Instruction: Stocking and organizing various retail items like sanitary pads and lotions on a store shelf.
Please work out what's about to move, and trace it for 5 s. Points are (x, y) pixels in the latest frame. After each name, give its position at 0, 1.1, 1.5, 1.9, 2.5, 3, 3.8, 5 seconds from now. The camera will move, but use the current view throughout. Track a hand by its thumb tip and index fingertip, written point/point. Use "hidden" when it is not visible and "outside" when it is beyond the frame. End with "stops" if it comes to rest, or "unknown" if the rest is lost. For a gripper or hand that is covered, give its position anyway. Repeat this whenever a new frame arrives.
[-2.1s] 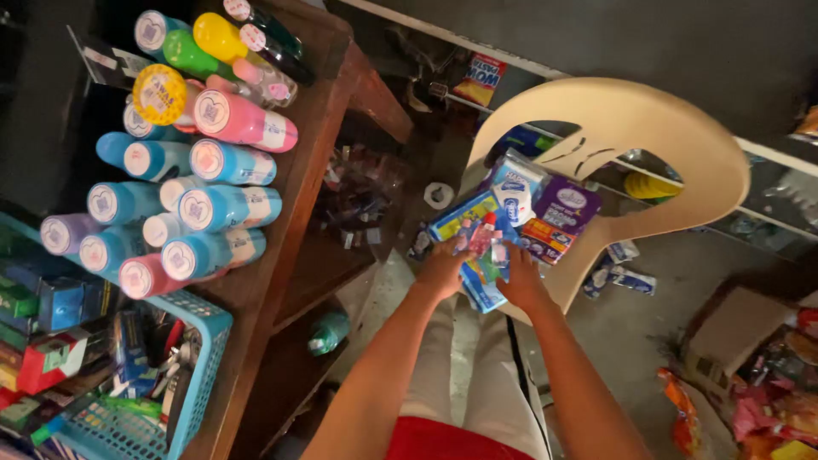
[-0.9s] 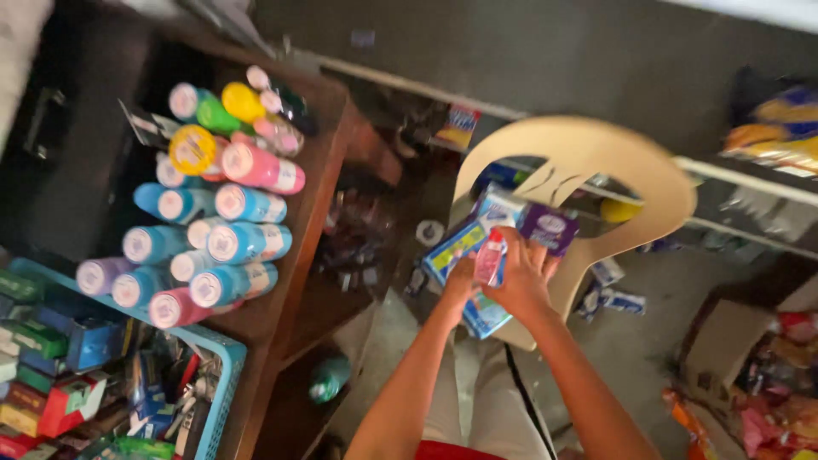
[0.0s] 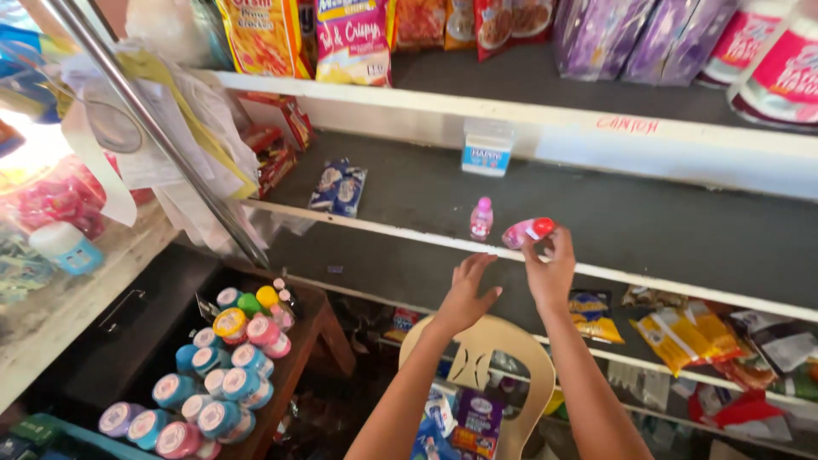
pink bottle with red cap: (527, 233) (501, 229) stops
small clear bottle with pale pink cap: (447, 407) (447, 407) (447, 407) (447, 407) (458, 419) (445, 404) (455, 330) (528, 244)
left hand: (499, 291)/(493, 255) (465, 387)/(457, 358) (442, 430)/(439, 419) (450, 432)/(445, 419) (453, 447)/(453, 440) (443, 413)/(443, 404) (460, 346)/(450, 326) (523, 317)/(512, 277)
right hand: (523, 236)/(538, 227) (474, 325)/(475, 313) (462, 426)/(453, 413) (454, 435)/(449, 411) (467, 441)/(454, 427) (454, 430)/(445, 409) (485, 355)/(476, 347) (535, 263)/(521, 257)

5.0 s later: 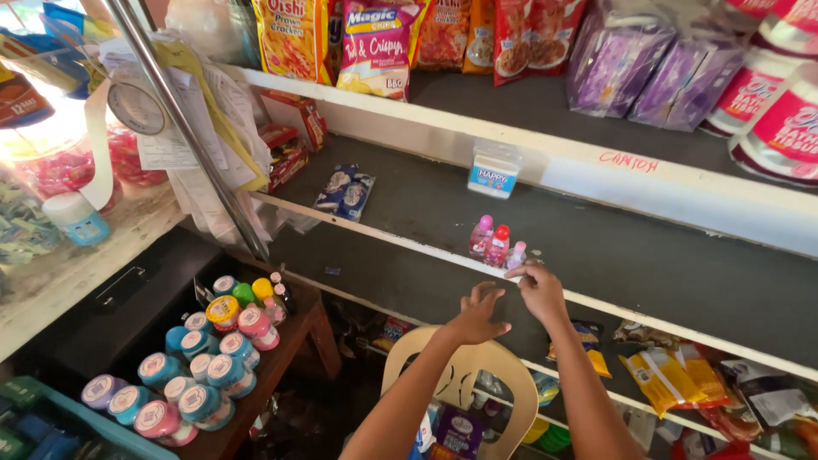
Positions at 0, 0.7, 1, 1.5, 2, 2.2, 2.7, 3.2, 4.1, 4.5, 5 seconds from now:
small clear bottle with pale pink cap: (395, 399) (395, 399) (395, 399) (395, 399) (395, 399) (400, 390) (404, 392) (436, 353) (486, 265) stops
left hand: (508, 329)/(500, 290) (439, 396)/(441, 389) (418, 414)/(422, 409) (423, 435)/(422, 417) (420, 435)/(413, 417) (423, 441)/(418, 425) (416, 412)/(421, 408) (442, 371)/(442, 358) (487, 273)/(480, 256) (483, 275)/(482, 258) (484, 278)/(473, 249)
right hand: (523, 278)/(509, 270) (473, 377)/(460, 372) (445, 423)/(436, 416) (437, 436)/(433, 403) (415, 422)/(418, 380) (413, 421)/(415, 382) (409, 420)/(415, 380) (448, 374)/(448, 352) (523, 290)/(538, 272) (522, 291)/(537, 274) (521, 293)/(532, 278)

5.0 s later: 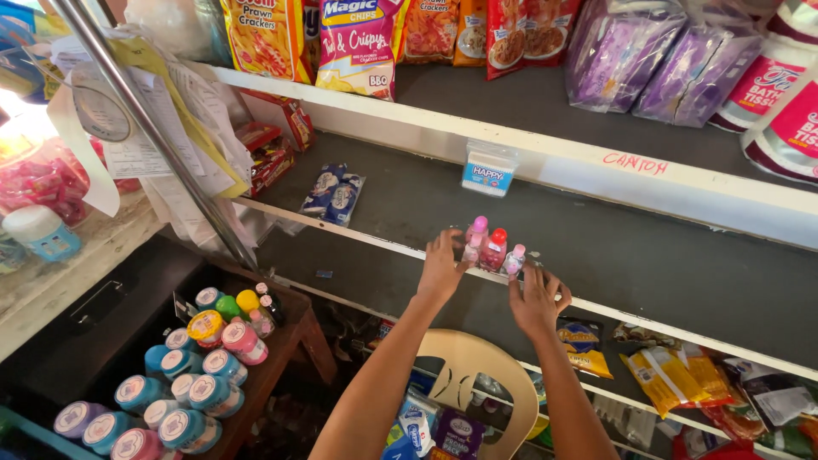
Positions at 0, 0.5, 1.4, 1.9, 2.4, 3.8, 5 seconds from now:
pink bottle with red cap: (493, 250) (493, 250) (498, 251) (501, 244) (493, 236) (490, 230) (490, 230)
pink bottle with pink cap: (477, 235) (477, 235) (480, 241) (482, 246) (483, 245) (492, 246) (483, 243)
left hand: (471, 265)/(459, 234) (489, 256)/(473, 206) (479, 268)/(473, 236) (479, 270)/(471, 240) (482, 272)/(477, 239) (478, 267)/(470, 233) (474, 275)/(477, 225)
right hand: (511, 280)/(522, 264) (503, 290)/(526, 260) (499, 264)/(509, 247) (501, 259)/(516, 243) (493, 259)/(498, 239) (506, 272)/(512, 246) (493, 260)/(514, 246)

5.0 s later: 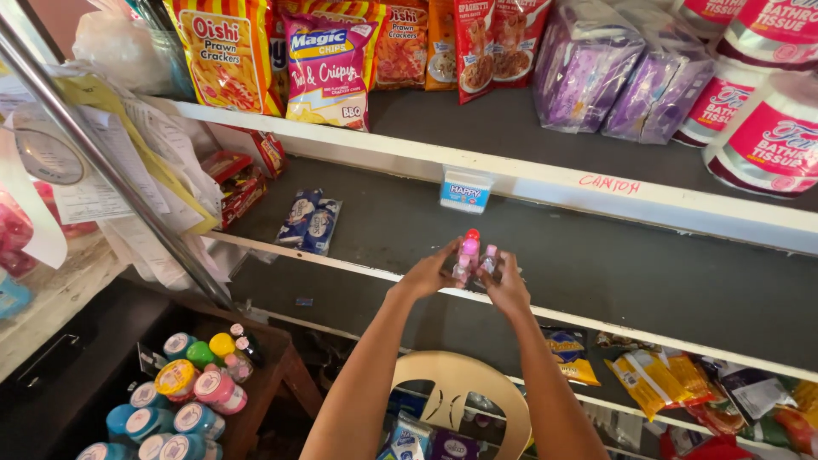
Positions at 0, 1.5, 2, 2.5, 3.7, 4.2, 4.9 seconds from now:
small clear bottle with pale pink cap: (488, 262) (487, 263) (493, 267) (481, 276) (465, 278) stops
left hand: (460, 286)/(460, 236) (465, 284)/(460, 240) (457, 293)/(452, 276) (453, 311)/(457, 280) (452, 319)/(456, 276) (454, 317)/(454, 272) (387, 432)/(383, 418)
right hand: (478, 270)/(498, 255) (478, 273)/(497, 256) (485, 272)/(502, 260) (476, 282)/(491, 265) (479, 285)/(482, 278) (481, 289)/(494, 284) (483, 410)/(490, 414)

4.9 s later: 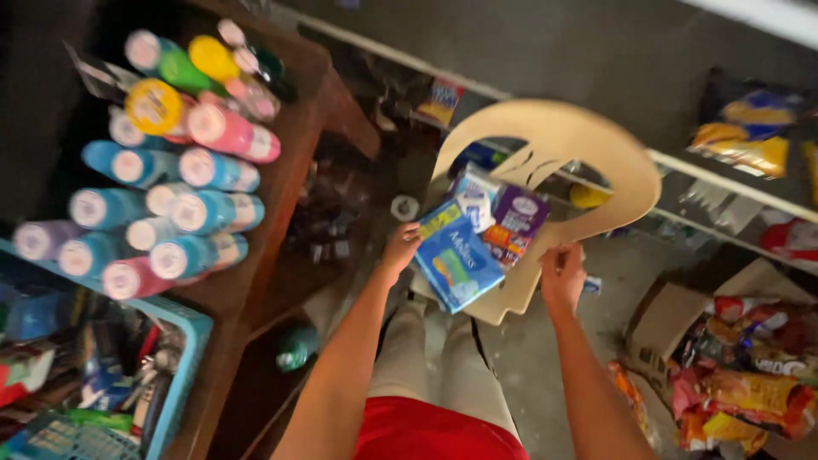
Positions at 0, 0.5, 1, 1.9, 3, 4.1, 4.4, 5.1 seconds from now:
blue Modess sanitary pad pack: (454, 256) (470, 230) (474, 221) (513, 211) (513, 227) (763, 215) (793, 115) (801, 106)
blue Modess sanitary pad pack: hidden hidden hidden (526, 177) hidden (512, 218) stops
left hand: (424, 237)/(421, 221) (435, 204)/(417, 195) (454, 197)/(457, 195) (475, 195)/(469, 179) (470, 207)/(463, 212) (702, 298)/(661, 203) (763, 287)/outside (575, 244)/(581, 219)
right hand: (552, 244)/(557, 250) (507, 266)/(514, 265) (495, 244)/(506, 238) (536, 226)/(549, 212) (560, 235)/(553, 228) outside (794, 241)/outside (597, 237)/(603, 218)

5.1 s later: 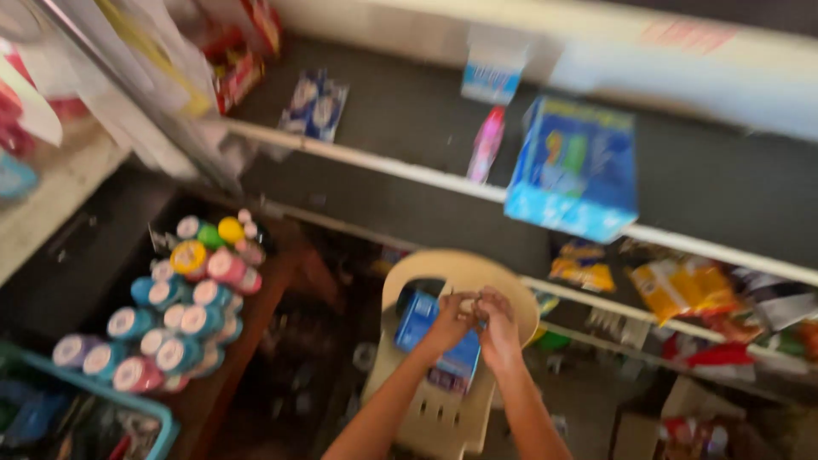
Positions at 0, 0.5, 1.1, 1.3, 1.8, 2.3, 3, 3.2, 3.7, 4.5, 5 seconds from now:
blue Modess sanitary pad pack: (437, 332) (437, 332) (437, 332) (444, 299) (433, 299) (429, 327) (453, 342) (526, 316) (630, 200) (593, 188) (629, 181)
left hand: (476, 312)/(475, 293) (429, 348)/(429, 340) (429, 331)/(418, 318) (433, 320)/(418, 322) (434, 320)/(433, 323) (416, 355)/(409, 352) (413, 344)/(408, 321) (469, 329)/(463, 296) (581, 243)/(553, 180) (549, 256)/(521, 205) (458, 371)/(462, 355)
right hand: (484, 301)/(488, 288) (466, 354)/(466, 346) (455, 360)/(453, 342) (457, 361)/(449, 343) (449, 361)/(463, 324) (442, 383)/(450, 342) (502, 365)/(514, 312) (547, 375)/(591, 296) (694, 234)/(719, 195) (595, 275)/(643, 252) (501, 384)/(496, 368)

